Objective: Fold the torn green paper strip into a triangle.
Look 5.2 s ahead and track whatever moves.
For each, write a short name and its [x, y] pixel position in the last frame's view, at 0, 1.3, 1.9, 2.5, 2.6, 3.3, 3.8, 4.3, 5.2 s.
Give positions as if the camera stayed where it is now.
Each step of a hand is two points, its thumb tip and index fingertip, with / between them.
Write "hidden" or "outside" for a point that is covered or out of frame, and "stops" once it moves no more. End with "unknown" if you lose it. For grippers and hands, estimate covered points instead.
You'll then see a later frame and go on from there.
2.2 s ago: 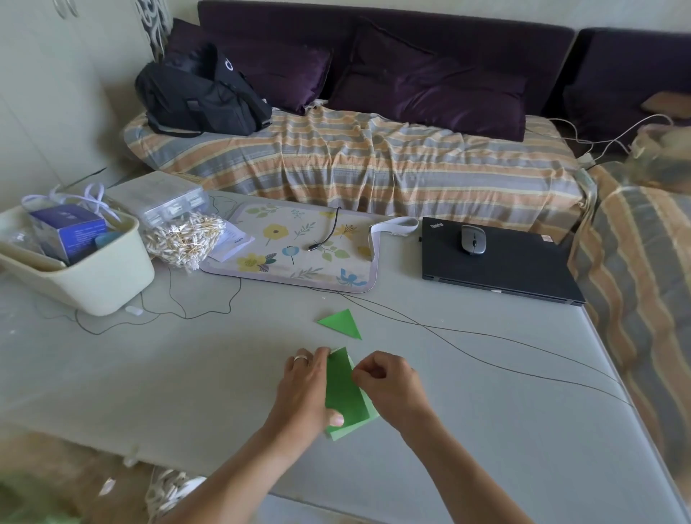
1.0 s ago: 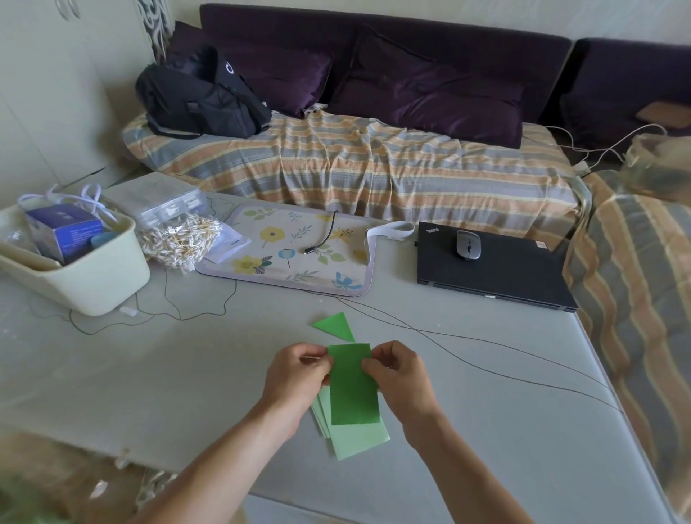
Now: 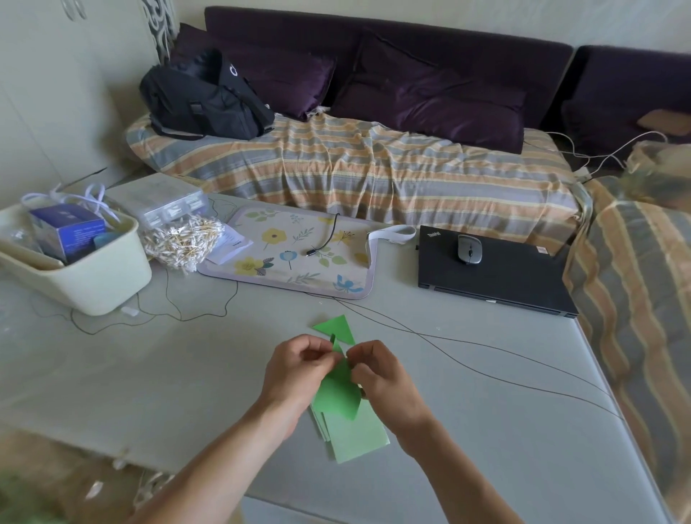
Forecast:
dark green paper strip: [339, 387] [347, 388] [350, 388] [353, 387] [349, 385] [348, 379] [346, 368] [348, 361] [346, 373]
left hand: [340, 357]/[336, 353] [352, 362]/[359, 347] [355, 363]/[360, 346] [356, 360]/[360, 345] [352, 356]/[355, 342] [348, 351]/[346, 343] [341, 342]/[338, 339] [342, 342]/[342, 336] [341, 341]/[337, 349]
right hand: [354, 372]/[347, 361] [360, 352]/[357, 364] [370, 339]/[363, 352] [373, 336]/[370, 345] [367, 340]/[363, 348] [360, 346]/[359, 354] [355, 350]/[357, 353] [357, 346]/[354, 349] [353, 359]/[352, 361]

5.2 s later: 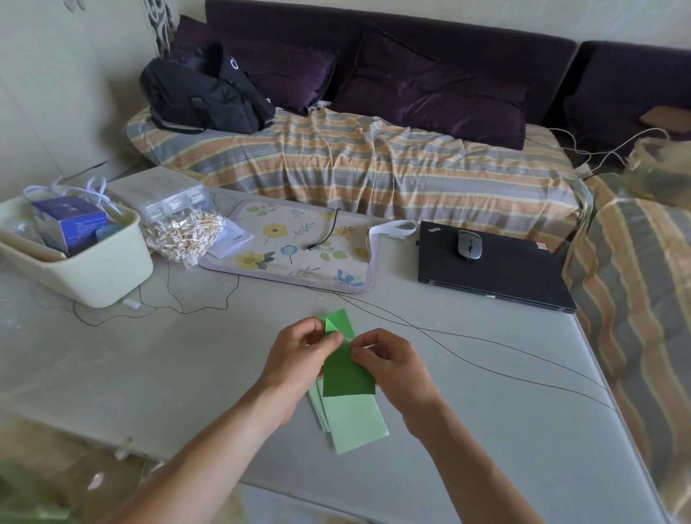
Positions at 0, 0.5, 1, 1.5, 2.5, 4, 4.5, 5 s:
dark green paper strip: [347, 365] [365, 340] [352, 351] [351, 345] [352, 364] [350, 365] stops
left hand: [342, 334]/[338, 341] [334, 355]/[336, 354] [331, 351]/[333, 347] [326, 338]/[332, 340] [344, 340]/[335, 331] [338, 338]/[333, 331] [344, 342]/[341, 337] [340, 335]/[340, 334]
right hand: [353, 352]/[352, 353] [361, 351]/[365, 342] [361, 359]/[366, 343] [361, 350]/[360, 338] [353, 343]/[349, 350] stops

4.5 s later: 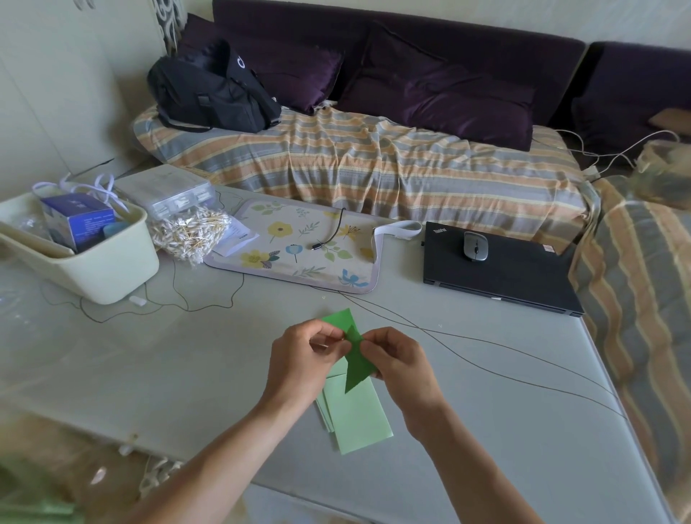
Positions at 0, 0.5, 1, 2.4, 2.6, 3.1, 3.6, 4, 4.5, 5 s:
dark green paper strip: [356, 361] [353, 361] [350, 360] [350, 354] [353, 353] [349, 355] [352, 361] [363, 366] [359, 378] [351, 381]
left hand: [350, 343]/[346, 337] [346, 336]/[346, 335] [341, 335]/[346, 335] [339, 331]/[342, 330] [345, 335]/[349, 328] [343, 342]/[343, 342] [344, 346]/[348, 337] [359, 351]/[365, 345] [353, 353]/[359, 357] [341, 346]/[345, 351]
right hand: [364, 348]/[360, 347] [359, 346]/[359, 349] [358, 349]/[361, 348] [368, 353]/[360, 355] [369, 353]/[361, 354] [363, 331]/[356, 349] [364, 348]/[358, 351] [371, 348]/[364, 352] [366, 347]/[366, 352] [359, 351]/[357, 356]

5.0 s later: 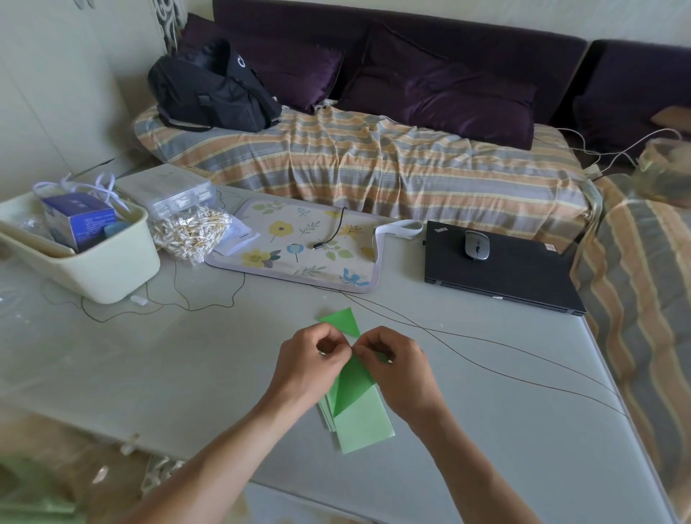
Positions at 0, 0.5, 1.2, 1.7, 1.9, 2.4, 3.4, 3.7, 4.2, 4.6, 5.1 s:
dark green paper strip: [352, 380] [350, 375] [358, 370] [349, 371] [347, 369] [353, 364] [356, 364] [358, 370] [353, 377] [351, 367] [360, 355]
left hand: [343, 345]/[347, 351] [332, 345]/[341, 351] [339, 338]/[346, 348] [337, 331]/[339, 344] [336, 329]/[338, 341] [348, 341]/[349, 345] [357, 359]/[351, 364] [357, 364]/[355, 369] [350, 338]/[350, 341] [335, 331]/[338, 340] [336, 344]/[340, 352]
right hand: [360, 351]/[359, 355] [358, 342]/[354, 352] [357, 360]/[355, 355] [372, 350]/[344, 351] [352, 343]/[349, 353] [362, 346]/[358, 350] [363, 344]/[361, 352] [362, 348]/[360, 355] [354, 350]/[352, 358] [359, 349]/[355, 360] [371, 343]/[376, 338]

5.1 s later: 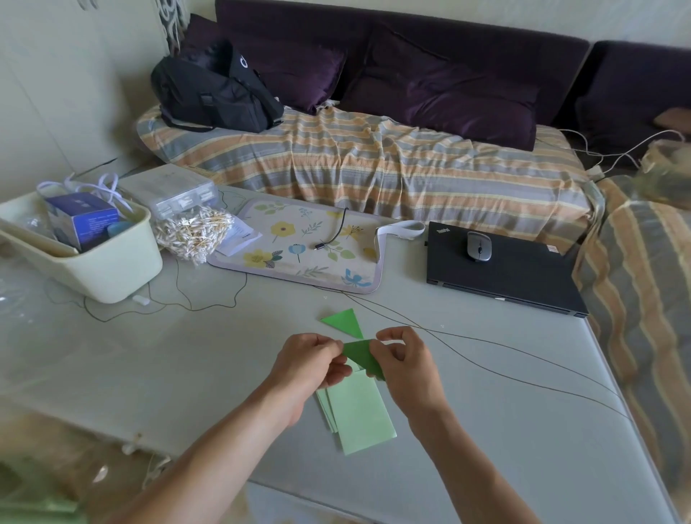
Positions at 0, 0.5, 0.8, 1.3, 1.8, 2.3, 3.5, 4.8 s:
dark green paper strip: [363, 355] [352, 353] [358, 358] [359, 374] [360, 375] [357, 376] [350, 374] [360, 350]
left hand: [338, 345]/[343, 353] [328, 344]/[335, 352] [327, 343]/[334, 344] [348, 354]/[351, 357] [347, 352]/[351, 354] [346, 353]/[349, 358] [343, 352]/[345, 359] [344, 366]/[349, 371]
right hand: [374, 344]/[378, 339] [368, 348]/[360, 345] [354, 353]/[352, 357] [361, 358]/[358, 360] [364, 357]/[361, 362] [361, 356]/[359, 362] [359, 359]/[357, 364] [371, 352]/[366, 357]

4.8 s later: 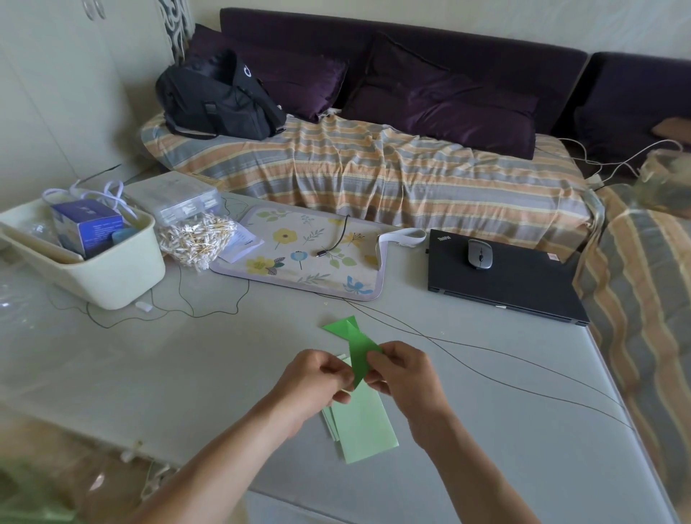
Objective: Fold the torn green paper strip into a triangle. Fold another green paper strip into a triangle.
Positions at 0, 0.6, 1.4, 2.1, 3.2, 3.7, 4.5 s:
dark green paper strip: [362, 358] [363, 372] [345, 383] [342, 374] [353, 322] [358, 327] [360, 338]
light green paper strip: [363, 422] [363, 422] [363, 422] [363, 422] [363, 422] [363, 422] [354, 404]
left hand: [346, 374]/[351, 379] [350, 378]/[350, 380] [347, 359]/[348, 363] [330, 355]/[337, 359] [307, 359]/[315, 349] [310, 361]/[321, 352] [322, 371]/[329, 362]
right hand: [373, 360]/[368, 365] [368, 361]/[362, 364] [358, 363]/[354, 370] [369, 362]/[364, 369] [373, 341]/[362, 341] [380, 357]/[374, 357] [349, 381]/[381, 374]

